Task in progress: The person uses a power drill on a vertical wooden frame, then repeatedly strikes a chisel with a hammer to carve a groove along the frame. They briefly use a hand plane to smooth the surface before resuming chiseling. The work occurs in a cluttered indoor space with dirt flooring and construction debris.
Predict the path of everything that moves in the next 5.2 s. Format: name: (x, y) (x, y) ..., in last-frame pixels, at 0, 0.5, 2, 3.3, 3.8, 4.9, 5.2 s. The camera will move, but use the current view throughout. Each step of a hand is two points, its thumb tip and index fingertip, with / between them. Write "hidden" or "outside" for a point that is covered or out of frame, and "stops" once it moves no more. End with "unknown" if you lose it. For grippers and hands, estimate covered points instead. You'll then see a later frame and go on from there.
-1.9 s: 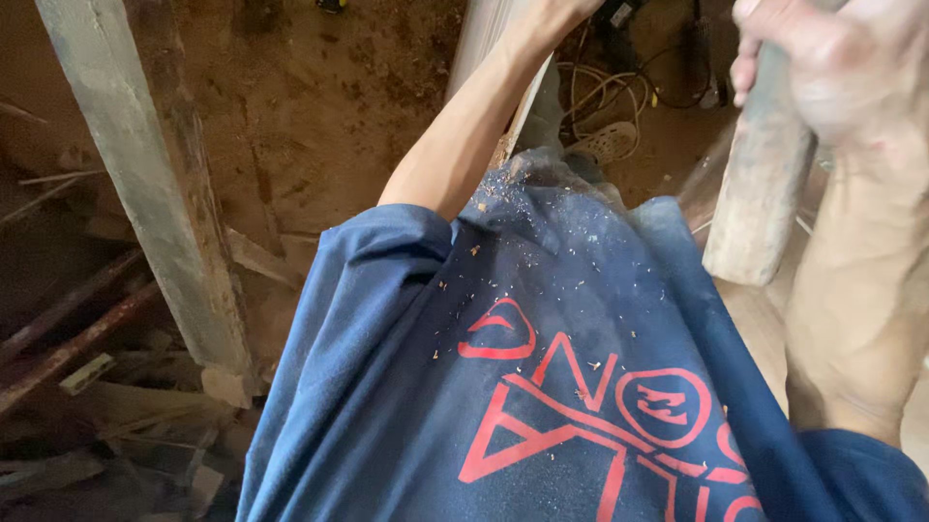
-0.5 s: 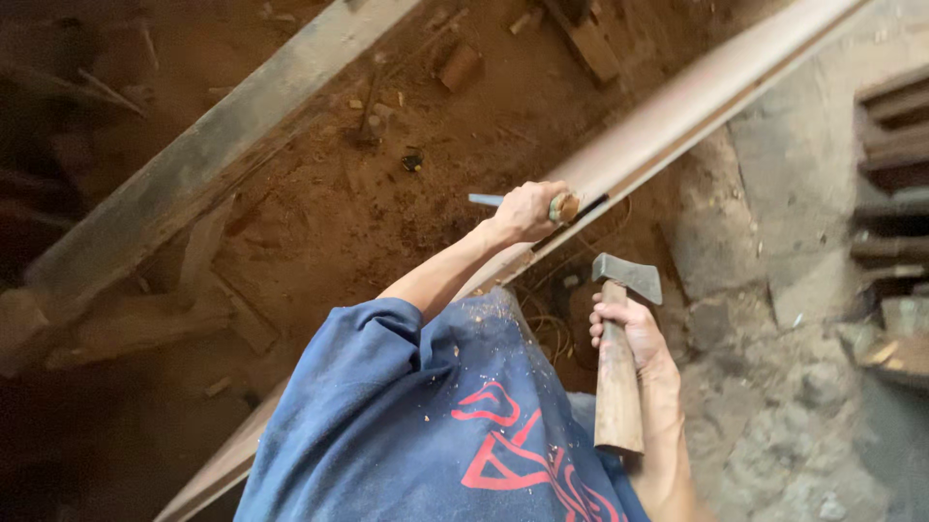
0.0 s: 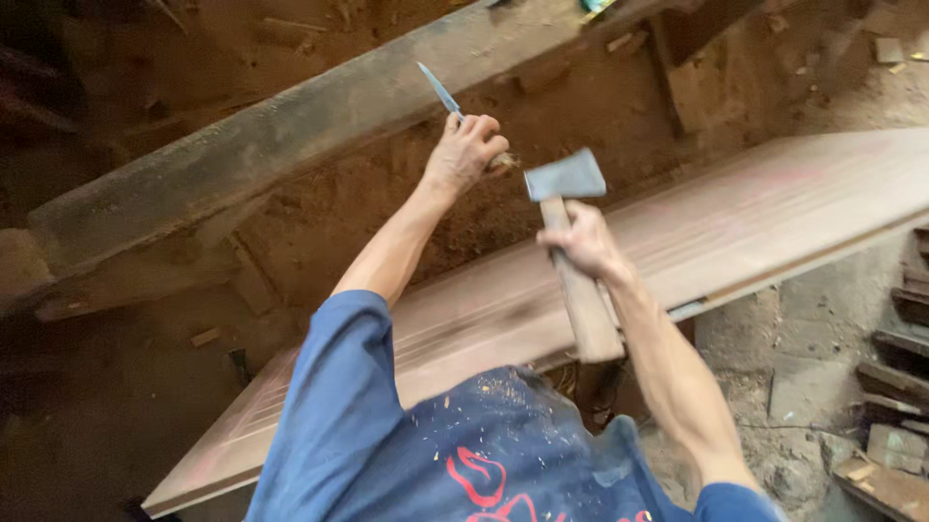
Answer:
wooden-handled hatchet hammer: (569, 246) (451, 76) (588, 182) stops
chisel with frayed wooden handle: (462, 119) (393, 96) (390, 120) stops
green mortise lock with brass faceplate: (597, 6) (597, 6) (629, 292) (661, 330) (647, 324) (644, 316) (657, 317)
left hand: (506, 162)/(504, 145) (425, 143)/(427, 116) (592, 278)/(590, 264) (557, 348)/(572, 311) (566, 351)/(581, 317) (580, 351)/(564, 334) (578, 353)/(563, 331)
right hand: (540, 234)/(546, 225) (454, 117)/(475, 79) (589, 341)/(589, 327) (627, 328)/(631, 343) (623, 314)/(629, 331) (653, 309)/(650, 320) (650, 308)/(651, 322)

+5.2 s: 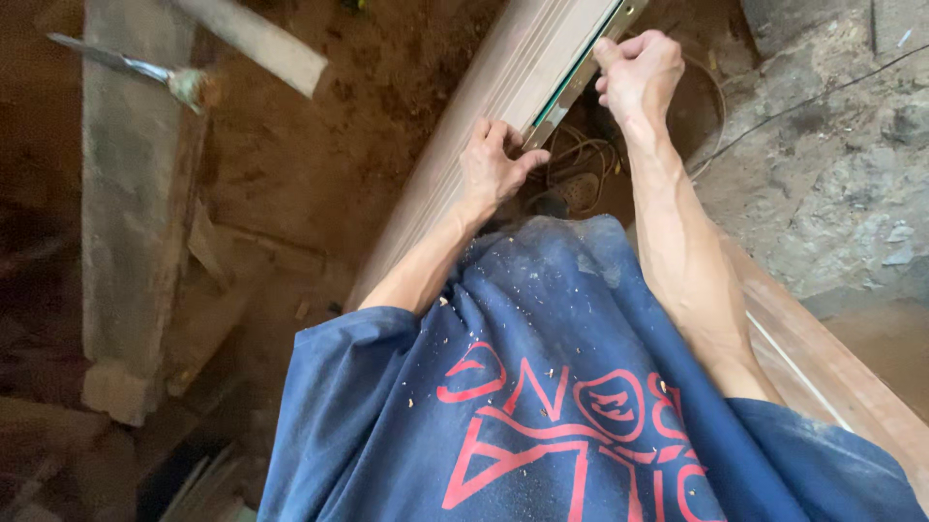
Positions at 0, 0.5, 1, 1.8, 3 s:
wooden-handled hatchet hammer: (232, 25) (232, 25) (232, 25) (232, 25) (728, 303)
chisel with frayed wooden handle: (142, 67) (142, 67) (142, 67) (124, 34) (483, 109)
green mortise lock with brass faceplate: (582, 73) (586, 19) outside outside outside
left hand: (544, 155)/(514, 143) (554, 101)/(539, 93) (488, 51)/(465, 59) outside/(163, 5) (507, 113)/(481, 37)
right hand: (603, 40)/(612, 57) (566, 20)/(585, 27) outside outside (652, 208)/(647, 190)

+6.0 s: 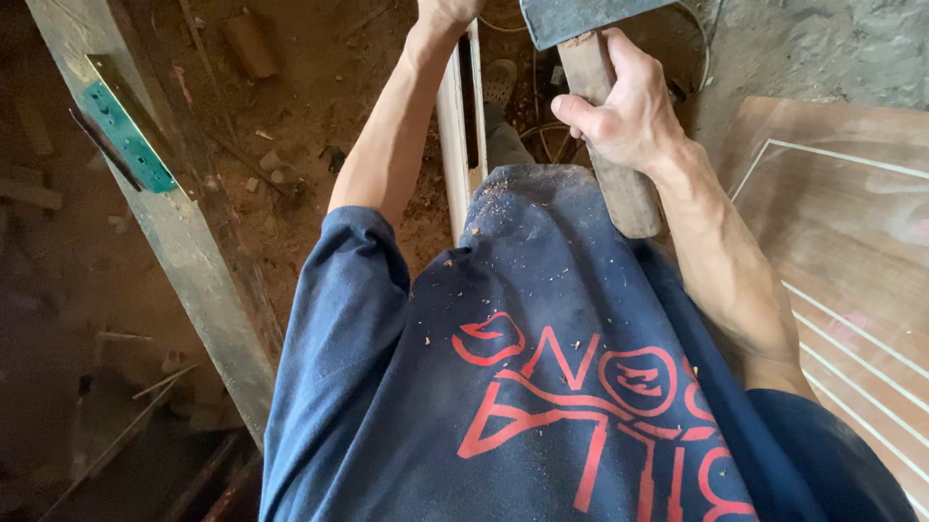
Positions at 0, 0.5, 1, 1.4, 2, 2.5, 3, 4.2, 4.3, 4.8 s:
wooden-handled hatchet hammer: (594, 90) (592, 100) (610, 56) (591, 69) (570, 53) (543, 72) outside (738, 0) outside (689, 18)
chisel with frayed wooden handle: hidden hidden outside (489, 16) outside outside hidden outside outside outside
right hand: (560, 99)/(574, 64) (557, 112)/(569, 71) (577, 56)/(597, 9) (560, 66)/(584, 36) (541, 46)/outside (525, 44)/(541, 11) outside outside outside outside

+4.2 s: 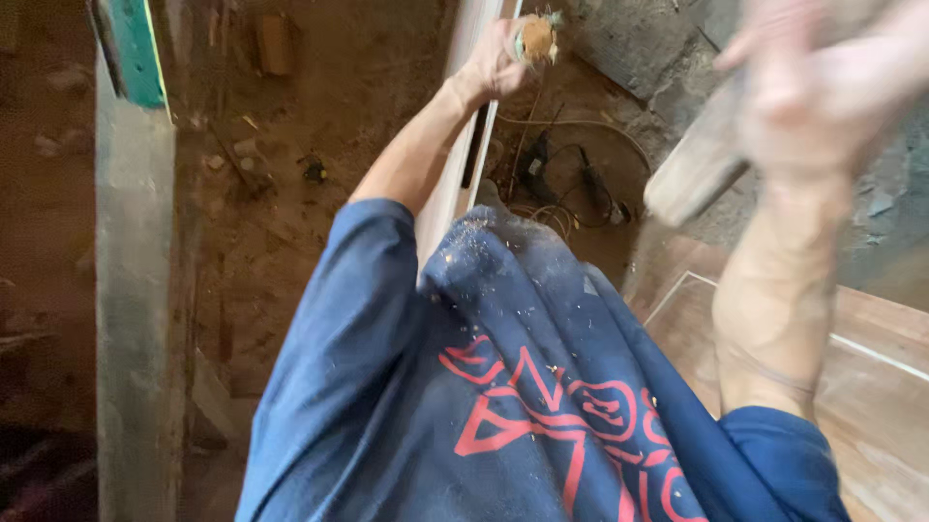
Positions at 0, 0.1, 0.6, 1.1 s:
wooden-handled hatchet hammer: (755, 101) (776, 50) (705, 116) (584, 160)
chisel with frayed wooden handle: (524, 43) (524, 50) (520, 53) (507, 129)
left hand: (545, 42)/(563, 15) (548, 43)/(565, 13) (540, 57)/(551, 36) (538, 114)/(542, 87)
right hand: (712, 44)/outside (718, 30)/outside (663, 64)/(696, 46) (561, 143)/(584, 114)

